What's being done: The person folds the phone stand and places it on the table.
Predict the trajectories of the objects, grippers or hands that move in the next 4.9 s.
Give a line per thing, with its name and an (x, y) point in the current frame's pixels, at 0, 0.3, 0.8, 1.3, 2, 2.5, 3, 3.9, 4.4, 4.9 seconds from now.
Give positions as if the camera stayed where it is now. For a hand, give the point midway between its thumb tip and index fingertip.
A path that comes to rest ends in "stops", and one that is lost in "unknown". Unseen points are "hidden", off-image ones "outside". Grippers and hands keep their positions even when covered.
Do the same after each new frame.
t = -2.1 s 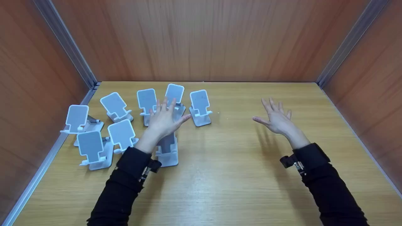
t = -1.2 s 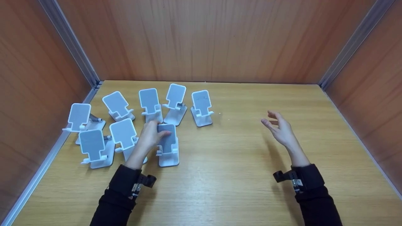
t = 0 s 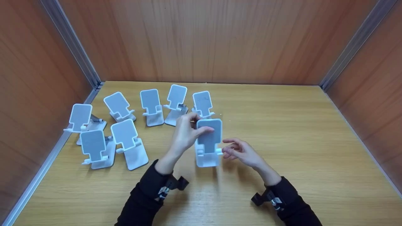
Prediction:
white folding phone stand: (209, 143) (221, 140) (227, 140) (229, 136) (230, 138) (227, 139) (227, 140) (232, 142) (234, 140) (232, 138)
left hand: (205, 126) (217, 124) (224, 124) (223, 127) (224, 125) (219, 122) (224, 121) (225, 131) (226, 141) (222, 140)
right hand: (222, 145) (222, 148) (224, 147) (227, 144) (224, 147) (223, 150) (223, 149) (227, 145) (231, 143) (233, 145)

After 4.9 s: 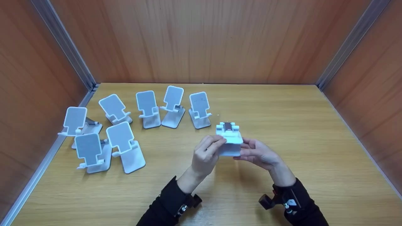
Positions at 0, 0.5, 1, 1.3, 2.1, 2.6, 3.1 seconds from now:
white folding phone stand: (229, 139) (231, 139) (234, 134) (234, 134) (231, 132) (230, 122) (226, 114)
left hand: (220, 141) (223, 142) (223, 134) (223, 135) (221, 137) (197, 113) (191, 105)
right hand: (231, 146) (235, 140) (238, 137) (237, 137) (235, 136) (234, 124) (231, 115)

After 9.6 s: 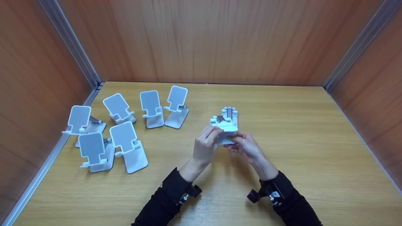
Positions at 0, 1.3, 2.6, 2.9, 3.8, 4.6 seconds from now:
white folding phone stand: (224, 129) (229, 127) (228, 125) (228, 125) (255, 116) (252, 118)
left hand: (216, 132) (220, 127) (217, 129) (209, 130) (116, 132) (113, 137)
right hand: (225, 136) (233, 130) (232, 131) (233, 132) (259, 120) (256, 122)

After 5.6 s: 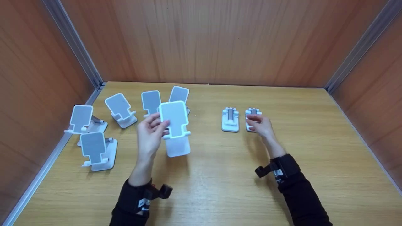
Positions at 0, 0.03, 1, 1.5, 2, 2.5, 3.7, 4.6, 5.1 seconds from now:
white folding phone stand: (178, 128) (178, 128) (215, 131) (216, 131) (214, 132) (214, 131) (215, 131) (217, 133) (221, 134)

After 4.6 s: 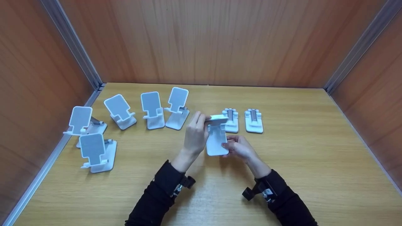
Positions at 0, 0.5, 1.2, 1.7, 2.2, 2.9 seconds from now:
white folding phone stand: (217, 134) (220, 135) (220, 135) (220, 133) (225, 127) (225, 126)
left hand: (206, 120) (212, 129) (211, 134) (211, 135) (212, 126) (213, 127)
right hand: (219, 143) (222, 140) (221, 139) (223, 134) (228, 130) (229, 130)

